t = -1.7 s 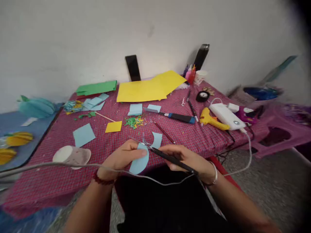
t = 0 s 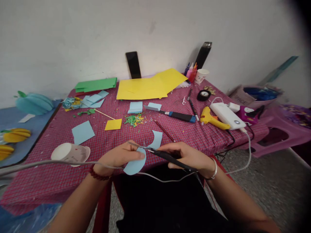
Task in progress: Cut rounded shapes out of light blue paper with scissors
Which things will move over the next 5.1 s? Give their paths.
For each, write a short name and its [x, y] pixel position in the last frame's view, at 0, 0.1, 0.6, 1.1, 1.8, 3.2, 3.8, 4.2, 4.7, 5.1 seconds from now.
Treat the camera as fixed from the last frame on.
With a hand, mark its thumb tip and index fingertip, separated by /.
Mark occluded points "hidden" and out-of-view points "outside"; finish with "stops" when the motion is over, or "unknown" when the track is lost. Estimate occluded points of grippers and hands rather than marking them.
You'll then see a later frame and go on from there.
black-handled scissors: [166, 156] [166, 156] [181, 123] [187, 127] stops
round light blue paper cutout: [136, 162] [135, 162] [135, 138] [138, 127] [141, 122] [141, 122] [141, 118] [141, 121] [140, 125] [141, 117]
left hand: [145, 156]/[135, 165] [145, 157]/[134, 166] [137, 134]/[140, 138] [128, 117]/[141, 122] [138, 116]/[144, 117] [141, 121]/[144, 119] [115, 109]/[133, 111] [141, 120]/[139, 117] [141, 123]/[139, 123] [143, 123]/[142, 121]
right hand: [167, 169]/[155, 152] [166, 170]/[154, 154] [191, 129]/[182, 120] [163, 123]/[157, 117] [144, 120]/[141, 118] [146, 118]/[143, 120] [146, 118]/[147, 120] [143, 121]/[145, 122] [143, 125]/[145, 125] [145, 121]/[145, 120]

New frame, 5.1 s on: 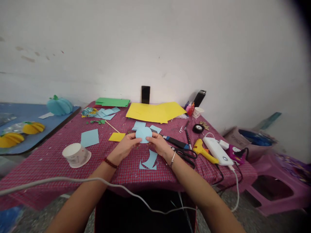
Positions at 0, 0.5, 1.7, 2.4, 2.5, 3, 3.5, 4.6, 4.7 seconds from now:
left hand: [143, 140]/[143, 138] [137, 131]/[139, 135] [143, 139]/[143, 136] [144, 140]/[143, 138] stops

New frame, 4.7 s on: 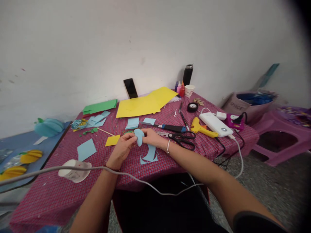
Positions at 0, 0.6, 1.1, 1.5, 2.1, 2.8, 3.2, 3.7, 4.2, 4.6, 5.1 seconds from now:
black-handled scissors: [176, 137] [176, 137] [176, 137] [174, 138] [180, 137] [145, 144] [150, 147] [155, 165] stops
round light blue paper cutout: [139, 136] [136, 135] [134, 137] [127, 149] [132, 155] [135, 152] [136, 154] [141, 159] [142, 161] stops
left hand: [138, 138]/[137, 138] [134, 134]/[133, 137] [136, 134]/[136, 135] [129, 145]/[129, 144] [135, 152]/[135, 154] [136, 150]/[134, 150] [137, 151]/[136, 150] [143, 152]/[143, 155] [145, 153]/[143, 156] stops
right hand: [137, 140]/[136, 139] [139, 131]/[141, 136] [139, 135]/[142, 137] [181, 146]/[177, 140] [189, 145]/[179, 133] [137, 158]/[144, 141] [148, 163]/[148, 143] [159, 181]/[154, 168] [159, 180]/[153, 169] stops

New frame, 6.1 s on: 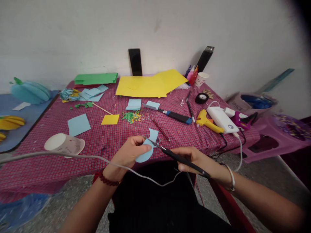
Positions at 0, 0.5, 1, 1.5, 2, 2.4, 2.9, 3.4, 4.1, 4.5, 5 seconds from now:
black-handled scissors: [175, 157] [181, 158] [179, 157] [183, 129] [189, 130] stops
round light blue paper cutout: [145, 151] [146, 155] [147, 154] [148, 137] [145, 136] [144, 136] [144, 139] [145, 140] [135, 121] [132, 116] [133, 111]
left hand: [154, 148]/[150, 147] [156, 153]/[152, 153] [157, 152]/[154, 152] [150, 136]/[150, 139] [146, 141]/[146, 134] [134, 128]/[147, 133] [141, 137]/[149, 135] [149, 138]/[145, 130] [134, 116]/[136, 118] [133, 121]/[133, 118] [117, 101]/[132, 110]
right hand: [177, 170]/[165, 155] [183, 172]/[169, 157] [181, 171]/[169, 159] [190, 135]/[185, 129] [154, 143]/[154, 141] [153, 143]/[154, 141] [154, 144]/[156, 142] [148, 143]/[149, 144] [137, 122]/[140, 122] [136, 116]/[139, 117] [137, 114]/[142, 116]

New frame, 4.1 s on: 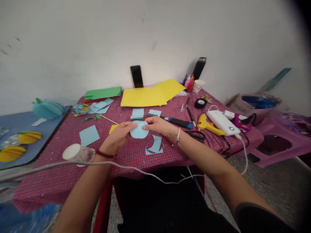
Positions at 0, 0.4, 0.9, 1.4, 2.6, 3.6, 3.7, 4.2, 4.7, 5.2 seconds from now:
round light blue paper cutout: [139, 129] [137, 125] [138, 120] [136, 121] [153, 111] [161, 126] [159, 128] [153, 116] [131, 118] [128, 121]
left hand: [139, 125]/[140, 127] [138, 129]/[138, 126] [123, 113]/[137, 120] [137, 123]/[136, 121] [156, 143]/[156, 141] [124, 118]/[126, 125] [125, 118]/[127, 125] [119, 105]/[124, 116] [112, 110]/[123, 117] [128, 118]/[127, 124]
right hand: [142, 130]/[145, 129] [140, 124]/[143, 125] [141, 123]/[146, 124] [142, 124]/[146, 125] [153, 112]/[152, 109] [160, 127]/[159, 129] [160, 128]/[159, 130] [151, 118]/[152, 116] [131, 118]/[133, 118] [128, 121]/[130, 122]

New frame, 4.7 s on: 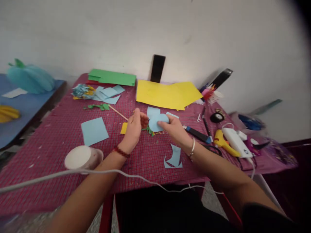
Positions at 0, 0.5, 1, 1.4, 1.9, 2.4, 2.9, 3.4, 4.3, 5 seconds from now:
round light blue paper cutout: [158, 122] [159, 127] [179, 128] [179, 123] [184, 123] [180, 128] [179, 133] [180, 131] [190, 116] [183, 128]
small yellow paper piece: [124, 128] [124, 128] [124, 128] [137, 129] [161, 118] [167, 125] [166, 125] [160, 121] [145, 105] [145, 105]
folded light blue paper sheet: [153, 112] [153, 112] [153, 112] [153, 112] [153, 112] [153, 112] [153, 112] [153, 112] [158, 112] [175, 135]
left hand: [140, 107]/[149, 119] [161, 124]/[156, 129] [138, 136]/[138, 133] [131, 130]/[138, 126] [162, 121]/[164, 116] [170, 130]/[172, 127] [158, 124]/[156, 116] [154, 120]/[151, 122] [152, 114]/[155, 114] [167, 130]/[181, 124]
right hand: [160, 122]/[159, 122] [160, 127]/[159, 127] [178, 129]/[176, 127] [179, 122]/[176, 119] [184, 122]/[180, 118] [179, 128]/[176, 125] [178, 134]/[175, 130] [180, 131]/[180, 131] [191, 116]/[189, 113] [184, 128]/[180, 125]

